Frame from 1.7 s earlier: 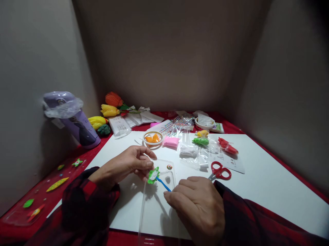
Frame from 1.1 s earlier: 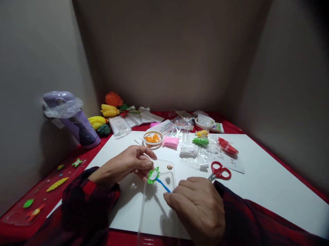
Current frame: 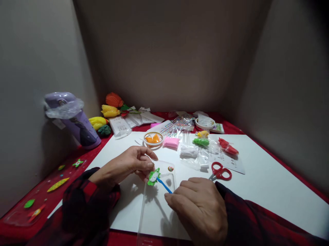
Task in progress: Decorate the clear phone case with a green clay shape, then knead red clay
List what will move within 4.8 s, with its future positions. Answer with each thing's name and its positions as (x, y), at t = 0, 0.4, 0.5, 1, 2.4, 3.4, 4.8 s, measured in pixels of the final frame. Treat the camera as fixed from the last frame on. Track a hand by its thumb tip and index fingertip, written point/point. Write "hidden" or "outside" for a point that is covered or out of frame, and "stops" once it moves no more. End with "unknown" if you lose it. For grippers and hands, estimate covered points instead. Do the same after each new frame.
clear phone case with green clay decoration: (159, 203) (159, 203) (159, 203) (158, 198) (156, 200) (154, 202) (149, 181)
blue plastic sculpting tool: (167, 189) (166, 188) (166, 189) (167, 186) (167, 191) (163, 190) (163, 180)
left hand: (156, 166)/(156, 160) (157, 166)/(156, 161) (157, 166)/(157, 161) (156, 157)/(157, 158) (155, 159)/(157, 158) (152, 158)/(154, 157) (142, 150)/(142, 153)
right hand: (173, 196)/(169, 204) (170, 200)/(166, 204) (170, 200)/(167, 204) (173, 198)/(169, 202) (174, 201)/(168, 207) (173, 203)/(165, 206) (174, 192)/(166, 191)

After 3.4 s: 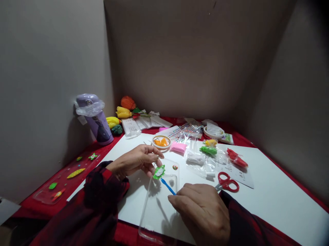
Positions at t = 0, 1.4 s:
clear phone case with green clay decoration: (160, 200) (156, 180)
blue plastic sculpting tool: (170, 189) (171, 180)
left hand: (162, 158)/(163, 158) (152, 151)/(151, 153)
right hand: (179, 201)/(171, 204) (180, 193)/(172, 190)

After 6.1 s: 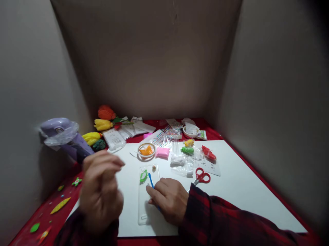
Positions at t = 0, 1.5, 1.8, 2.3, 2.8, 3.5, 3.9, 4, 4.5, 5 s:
clear phone case with green clay decoration: (148, 193) (148, 193) (148, 193) (148, 193) (148, 193) (151, 191) (148, 189) (147, 188) (148, 187) (149, 184)
blue plastic sculpting tool: (153, 185) (151, 181) (152, 180) (150, 179) (151, 212) (152, 214) (167, 191) (173, 178) (170, 169) (170, 169)
red-handled scissors: (199, 179) (199, 179) (199, 179) (199, 179) (199, 179) (199, 179) (199, 179) (199, 179) (197, 178) (207, 181)
left hand: (118, 163)/(125, 165) (140, 152)/(138, 163) (140, 152)/(138, 163) (140, 152)/(139, 163) (138, 157)/(137, 164) (145, 160)/(142, 166) (146, 162)/(141, 166) (145, 161)/(140, 164) (141, 160)/(140, 157) (141, 156)/(142, 159)
right hand: (148, 200)/(147, 191) (151, 185)/(145, 185) (152, 185)/(146, 183) (151, 184)/(147, 185) (149, 211)/(147, 211) (153, 221)/(151, 217) (168, 199)/(165, 197) (176, 186)/(171, 184) (205, 172)/(201, 173) (210, 183)/(205, 183)

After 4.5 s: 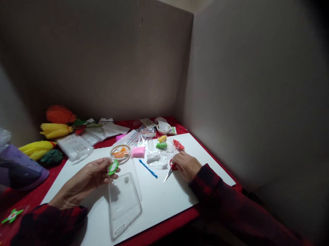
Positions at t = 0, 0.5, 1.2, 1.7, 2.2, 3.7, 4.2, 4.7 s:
clear phone case with green clay decoration: (124, 191) (124, 189) (125, 178) (127, 174) (128, 175) (128, 172) (129, 171) (130, 168)
red-handled scissors: (171, 169) (179, 170) (139, 178) (138, 186) stops
left hand: (114, 164)/(113, 162) (113, 160)/(115, 163) (111, 158)/(111, 162) (114, 159)/(113, 161) stops
right hand: (177, 163)/(174, 165) (181, 171)/(178, 172) (136, 189)/(137, 181) (139, 198)/(137, 190) (139, 198)/(138, 190) (133, 194)/(135, 190) stops

